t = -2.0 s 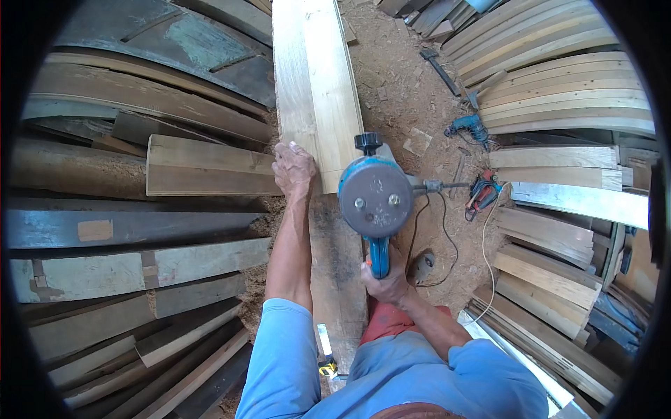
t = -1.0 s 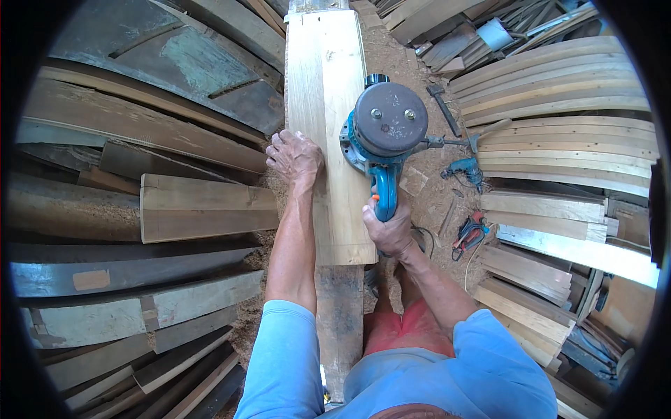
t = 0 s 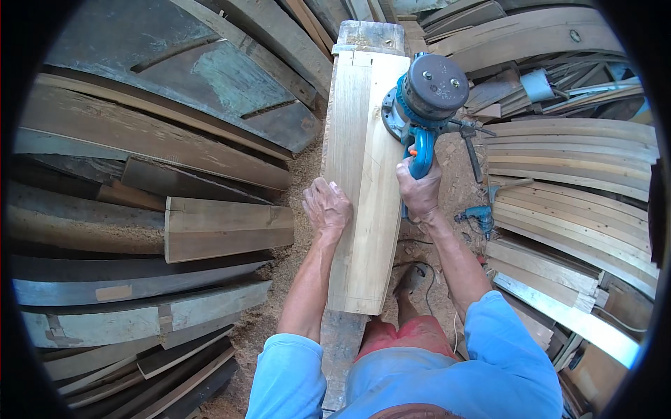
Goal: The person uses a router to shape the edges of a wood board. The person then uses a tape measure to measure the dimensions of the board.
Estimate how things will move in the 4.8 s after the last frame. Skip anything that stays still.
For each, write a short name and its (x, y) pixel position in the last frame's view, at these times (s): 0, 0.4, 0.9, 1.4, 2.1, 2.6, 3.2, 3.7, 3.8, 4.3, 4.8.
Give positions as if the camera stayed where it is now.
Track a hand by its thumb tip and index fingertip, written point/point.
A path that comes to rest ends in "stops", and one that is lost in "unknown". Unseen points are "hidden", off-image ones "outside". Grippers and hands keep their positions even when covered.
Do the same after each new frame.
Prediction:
blue electric router: (426, 98) (424, 63) (422, 24) (472, 149) (450, 290) (461, 286) (465, 288) (460, 283) (459, 283) (449, 279) (444, 279)
pale wide wooden board: (366, 180) (366, 177) (363, 177) (359, 177) (360, 182) (373, 213) (345, 270) (343, 268) (341, 266) (330, 259) (341, 254)
left hand: (334, 185)/(326, 187) (335, 189)/(323, 186) (329, 189)/(315, 183) (325, 185)/(315, 185) (393, 186)/(361, 161) (353, 259)/(354, 216) (324, 258)/(337, 250) (372, 284)/(332, 257) (363, 287)/(327, 255) (339, 298)/(315, 256) (348, 296)/(325, 254)
right hand: (402, 166)/(410, 152) (405, 122)/(412, 108) (409, 67)/(413, 55) (471, 156)/(469, 160) (453, 294)/(451, 298) (463, 290)/(461, 294) (467, 291)/(466, 293) (465, 286)/(464, 291) (463, 286)/(462, 290) (452, 284)/(453, 286) (448, 283)/(447, 287)

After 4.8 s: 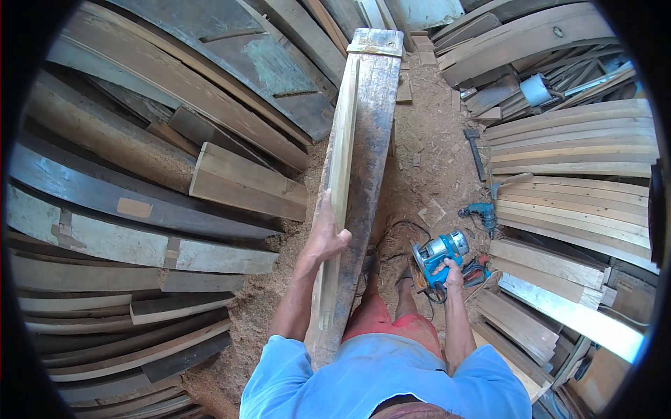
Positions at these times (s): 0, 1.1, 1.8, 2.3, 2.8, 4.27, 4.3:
blue electric router: (441, 253) (444, 243) (441, 216) (393, 263) (386, 255) (405, 145) (405, 143)
pale wide wooden board: (339, 189) (356, 152) (358, 160) (360, 170) (360, 171) (361, 157) (362, 156)
left hand: (342, 229)/(325, 187) (320, 226)/(304, 224) (324, 214)/(315, 215) (328, 209)/(319, 206) (329, 210)/(321, 209) (337, 180)/(324, 177) (337, 178)/(324, 175)
right hand: (446, 258)/(444, 262) (445, 253)/(449, 245) (434, 269)/(439, 250) (366, 316)/(376, 302) (356, 302)/(365, 292) (378, 206)/(387, 193) (378, 203)/(387, 190)

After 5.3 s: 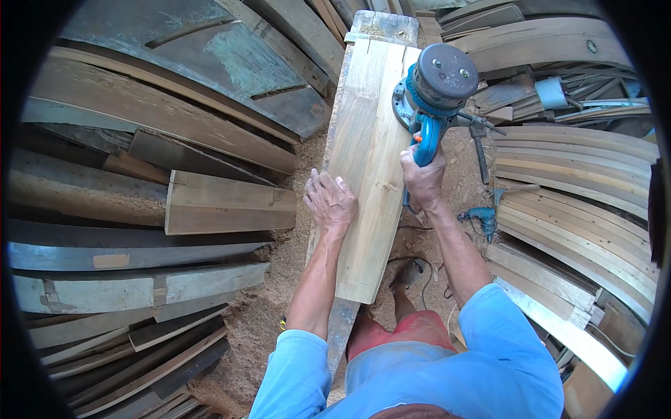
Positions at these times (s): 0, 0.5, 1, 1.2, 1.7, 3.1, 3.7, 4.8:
blue electric router: (436, 88) (438, 52) (439, 22) (460, 38) (459, 189) (433, 213) stops
pale wide wooden board: (369, 170) (371, 166) (370, 165) (369, 164) (363, 164) (338, 174) (362, 179) (332, 247)
left hand: (339, 181)/(322, 173) (339, 185)/(321, 175) (336, 185)/(318, 176) (334, 183)/(316, 174) (331, 179)/(312, 169) (312, 173)/(303, 172) (329, 166)/(306, 156) (327, 281)/(321, 233)
right hand: (406, 151)/(415, 137) (413, 109)/(421, 96) (423, 61)/(429, 49) (451, 59)/(455, 53) (465, 176)/(462, 180) (423, 233)/(422, 230) (356, 262)/(368, 257) (291, 320)/(315, 308)

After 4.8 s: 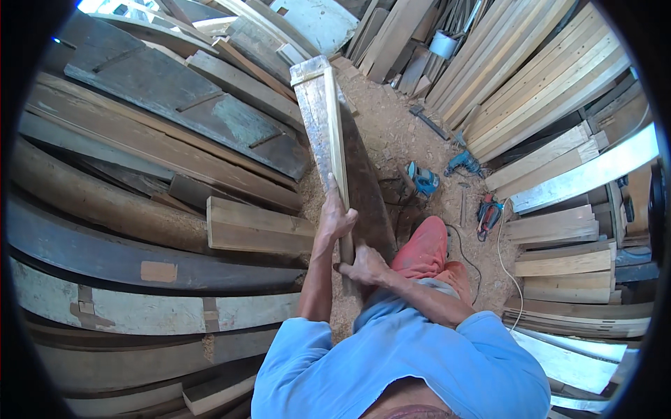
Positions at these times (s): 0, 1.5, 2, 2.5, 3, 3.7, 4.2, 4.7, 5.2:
pale wide wooden board: (339, 178) (347, 189) (346, 185) (353, 179) (385, 166) (360, 167) (350, 168) (348, 161) (348, 160)
left hand: (350, 211)/(327, 175) (301, 216)/(322, 194) (300, 205)/(315, 184) (334, 190)/(346, 173) (369, 184)/(369, 166) (358, 156)/(353, 131) (346, 146)/(345, 131) (349, 139)/(346, 122) (347, 139)/(345, 123)
right hand: (341, 267)/(357, 256) (421, 176)/(416, 183) (415, 171)/(411, 178) (452, 198)/(445, 203) (443, 375)/(443, 381) (432, 372)/(434, 376) (416, 389)/(418, 394) stops

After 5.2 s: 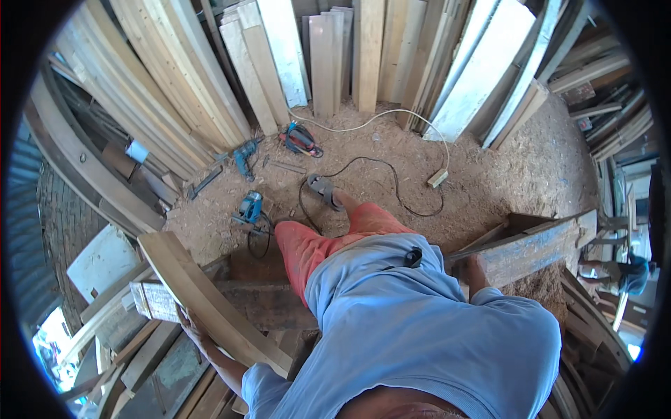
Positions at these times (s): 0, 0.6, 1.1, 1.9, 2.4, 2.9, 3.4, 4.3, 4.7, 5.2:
pale wide wooden board: (206, 306) (207, 300) (208, 289) (197, 301) (208, 309) (205, 314) (208, 303) (233, 301) stops
yellow and black tape measure: (400, 313) (400, 313) (400, 313) (400, 313) (400, 313) (400, 313) (400, 313) (400, 313) (400, 313) (397, 298)
left hand: (186, 307)/(176, 301) (190, 304)/(179, 298) (202, 292)/(187, 291) (184, 287)/(170, 286) (199, 308)/(180, 307) (208, 317)/(195, 329) (209, 305)/(199, 321) (373, 326)/(379, 332) (402, 296)/(409, 302) (400, 282)/(408, 295)
right hand: (460, 261)/(467, 255) (382, 197)/(384, 196) (488, 237)/(500, 237) (472, 243)/(491, 253) (475, 248)/(488, 251) (355, 199)/(367, 198) (364, 158)/(370, 156) (254, 283)/(241, 275) (259, 282)/(238, 273) (264, 286)/(245, 278)

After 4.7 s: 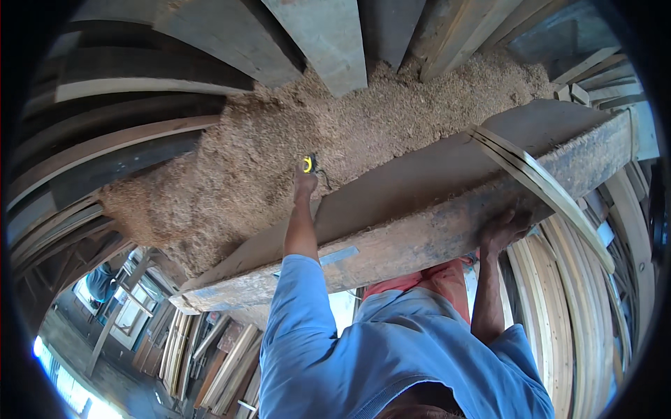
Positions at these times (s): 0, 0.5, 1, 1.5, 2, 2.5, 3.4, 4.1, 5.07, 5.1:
pale wide wooden board: (545, 189) (545, 189) (545, 189) (545, 189) (545, 189) (545, 189) (568, 182) (525, 203) (492, 178) (495, 173)
yellow and black tape measure: (308, 164) (316, 162) (410, 178) (523, 308) (502, 304) (498, 304) (475, 338) (481, 346) (488, 347) (490, 346)
left hand: (313, 174)/(298, 164) (321, 174)/(300, 157) (389, 174)/(381, 148) (498, 286)/(504, 259) (499, 266)/(489, 256) (494, 264)/(487, 252) (553, 193)/(589, 189) (481, 240)/(526, 236) (501, 150)/(480, 124) (497, 149)/(478, 122)
right hand: (510, 210)/(532, 215) (505, 217)/(526, 217) (494, 199)/(521, 207) (510, 267)/(497, 264) (500, 273)/(499, 259) (482, 270)/(490, 265) (462, 302)/(474, 288) (467, 309)/(478, 300) (473, 311)/(482, 301) (474, 311)/(484, 300)

